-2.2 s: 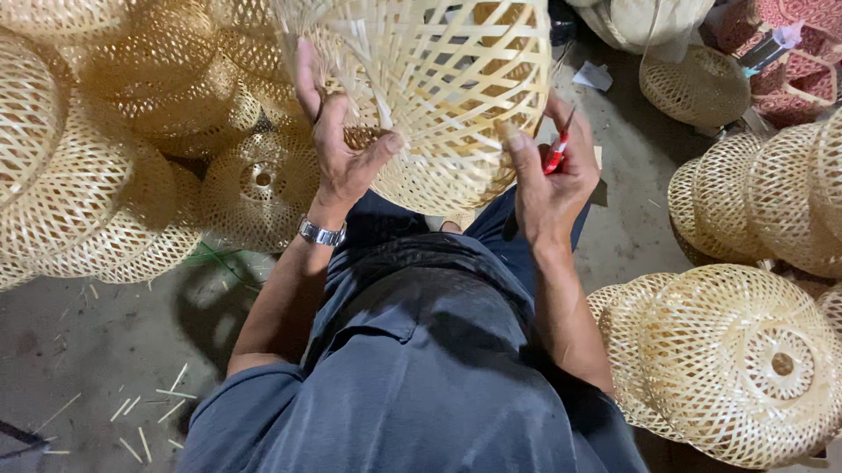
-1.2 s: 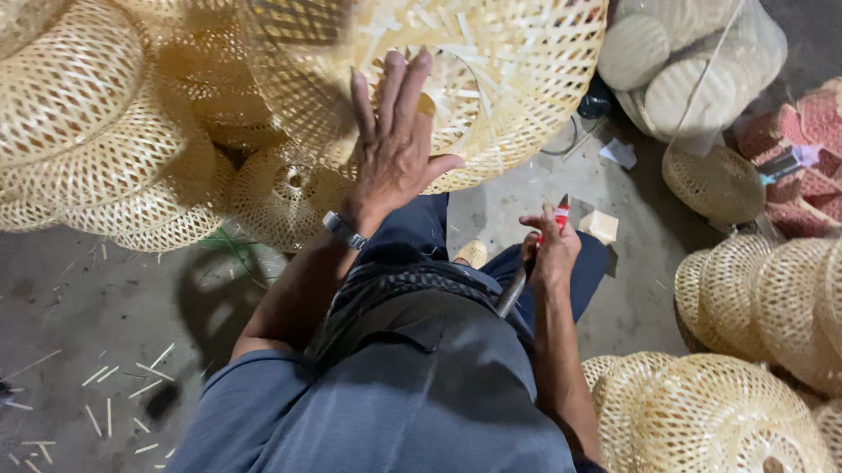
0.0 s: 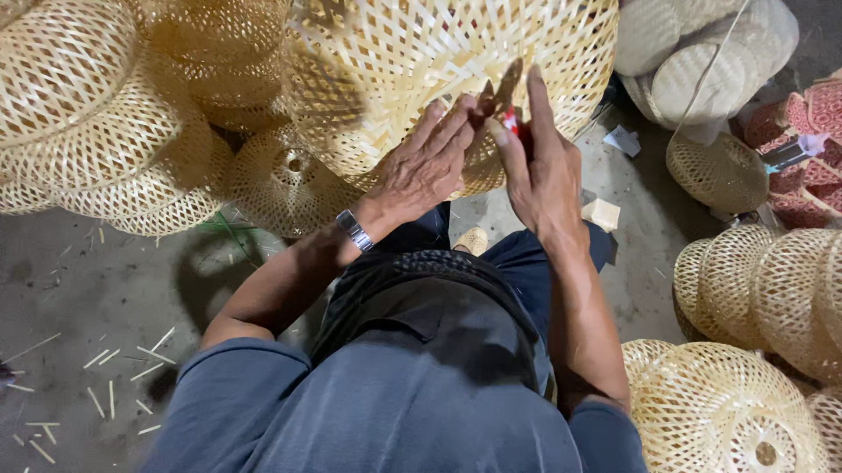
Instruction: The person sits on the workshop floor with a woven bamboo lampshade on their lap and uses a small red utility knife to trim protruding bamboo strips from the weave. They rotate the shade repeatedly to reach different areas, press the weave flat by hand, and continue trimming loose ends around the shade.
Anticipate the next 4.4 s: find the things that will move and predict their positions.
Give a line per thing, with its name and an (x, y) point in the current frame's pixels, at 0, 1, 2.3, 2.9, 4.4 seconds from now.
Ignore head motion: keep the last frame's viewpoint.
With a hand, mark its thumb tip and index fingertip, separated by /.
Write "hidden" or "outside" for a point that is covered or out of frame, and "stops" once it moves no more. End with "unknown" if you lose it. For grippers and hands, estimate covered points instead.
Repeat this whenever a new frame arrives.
woven bamboo lampshade: (447, 72) (458, 77) (471, 77) (473, 78) (272, 143)
small red utility knife: (510, 125) (509, 106) (486, 111) (478, 99) (593, 291)
left hand: (458, 169)/(470, 119) (462, 171)/(462, 153) (502, 179)/(514, 150) (497, 179)/(512, 151) (255, 158)/(214, 124)
right hand: (501, 127)/(540, 70) (496, 105)/(527, 48) (470, 113)/(514, 47) (475, 113)/(496, 61) (605, 268)/(578, 270)

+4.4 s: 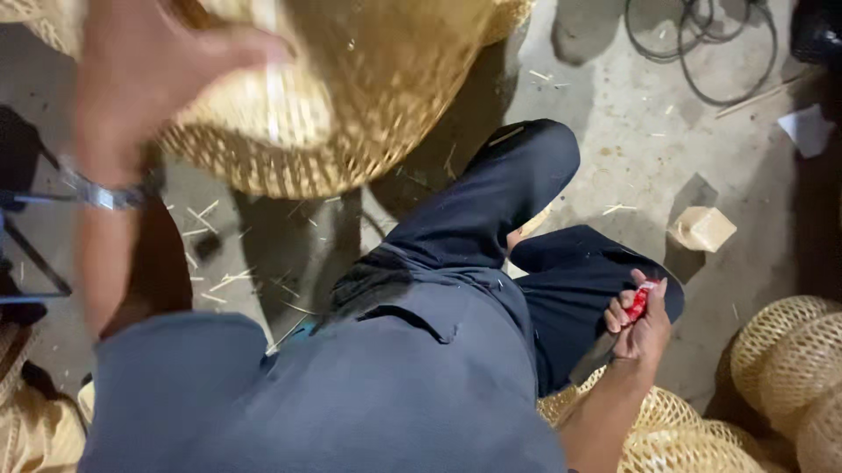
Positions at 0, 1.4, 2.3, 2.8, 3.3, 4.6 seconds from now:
woven bamboo lampshade: (309, 72) (330, 61) (362, 78) (335, 65) stops
woven bamboo lampshade: (678, 457) (678, 457) outside (730, 290) (547, 133) (591, 182)
small red utility knife: (638, 302) (576, 305) outside (704, 295) (661, 236) (681, 281)
left hand: (287, 88)/(249, 17) (342, 63)/outside (360, 63)/(348, 32) (497, 154)/(551, 92) (396, 50)/(415, 5) (551, 169)/(584, 140)
right hand: (667, 287)/(635, 273) (563, 295)/(577, 288) (635, 468)/outside (640, 253)/(779, 273) (617, 208)/(714, 220) (655, 273)/(652, 251)

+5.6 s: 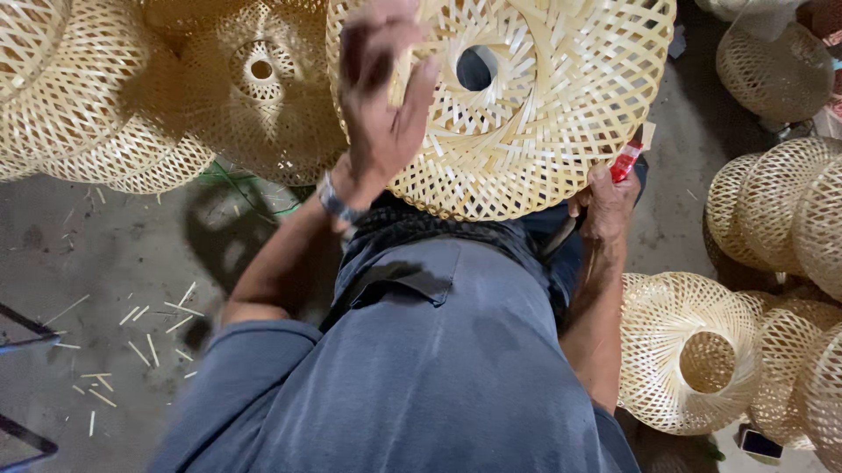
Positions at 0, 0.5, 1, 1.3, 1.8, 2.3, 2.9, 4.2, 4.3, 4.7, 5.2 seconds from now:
woven bamboo lampshade: (500, 76) (505, 78) (505, 44) (485, 61) (442, 18) (466, 33) (460, 53) (443, 53) (441, 58) (443, 54) (439, 49)
small red utility knife: (625, 163) (622, 173) (635, 145) (589, 187) (580, 186) (572, 126) hidden (510, 132) (502, 127) (495, 104) (502, 98)
left hand: (438, 59)/(433, 45) (533, 152)/(489, 93) (480, 153)/(482, 85) (522, 153)/(482, 76) (489, 133)/(460, 34) (488, 159)/(474, 86) (485, 167)/(468, 75) (452, 147)/(454, 94) (450, 149)/(460, 96) (456, 148)/(469, 86) (451, 149)/(454, 81)
right hand: (599, 165)/(594, 155) (595, 177)/(589, 164) (604, 142)/(620, 135) (611, 166)/(601, 145) (570, 188)/(584, 173) (550, 128)/(621, 68) (524, 134)/(542, 78) (494, 142)/(541, 77) (487, 131)/(534, 63) (504, 108)/(513, 38) (551, 86)/(575, 45)

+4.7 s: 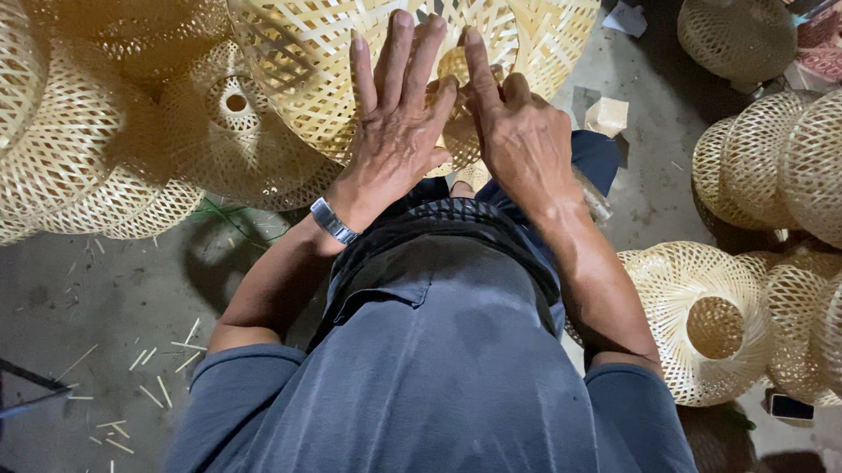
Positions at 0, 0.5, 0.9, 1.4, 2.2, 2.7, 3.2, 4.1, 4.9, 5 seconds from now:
woven bamboo lampshade: (414, 59) (410, 55) (409, 54) (409, 51) (455, 50) (461, 55) (456, 49) (469, 49) stops
small red utility knife: (471, 99) (477, 93) (481, 88) (486, 69) (631, 47) (626, 67) (616, 56) (626, 74) (624, 94) (627, 90)
left hand: (440, 148)/(444, 86) (435, 149)/(428, 83) (435, 151)/(433, 77) (443, 145)/(436, 72) (431, 159)/(451, 74) (442, 77)/(437, 42) (437, 17)/(437, 1) (442, 69)/(458, 59) (426, 43)/(439, 56) (429, 54)/(441, 64)
right hand: (480, 102)/(478, 32) (522, 76)/(539, 32) (479, 112)/(503, 42) (470, 98)/(468, 35) (572, 50)/outside (556, 72)/outside (542, 63)/outside (557, 74)/(640, 7) (548, 92)/(642, 18) (549, 91)/(644, 21)

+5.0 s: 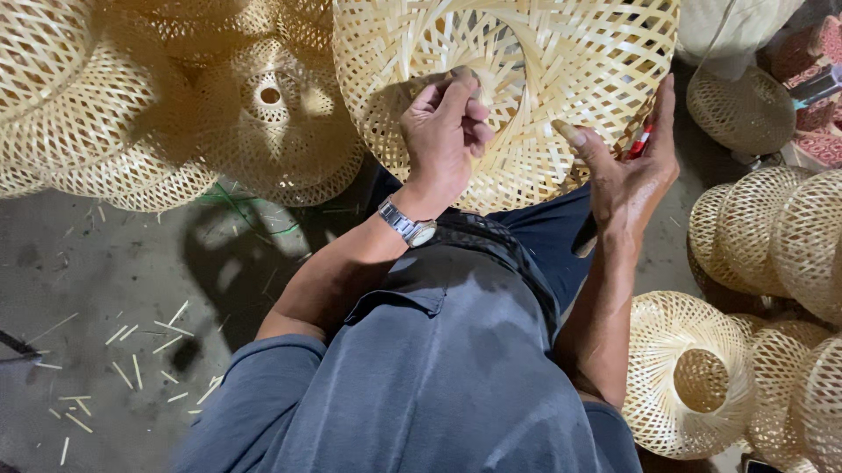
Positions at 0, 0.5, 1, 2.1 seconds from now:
woven bamboo lampshade: (504, 79) (516, 77) (523, 85) (478, 118)
small red utility knife: (641, 139) (650, 146) (653, 164) hidden
left hand: (461, 78)/(471, 89) (459, 100)/(465, 90) (434, 101)/(363, 48) (410, 122)/(366, 68)
right hand: (568, 130)/(663, 80) (580, 133)/(678, 80) (598, 147)/(671, 100) (555, 177)/(571, 153)

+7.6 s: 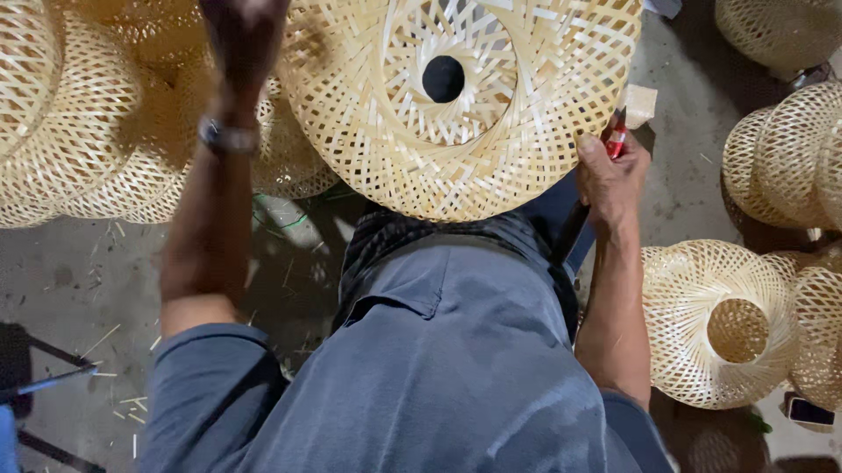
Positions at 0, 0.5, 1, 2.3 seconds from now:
woven bamboo lampshade: (458, 81) (449, 75) (464, 47) (483, 24)
small red utility knife: (616, 141) (612, 150) (606, 165) (598, 89)
right hand: (583, 137)/(582, 130) (568, 150)/(585, 115) (544, 160)/(596, 103) (572, 85)/(568, 70)

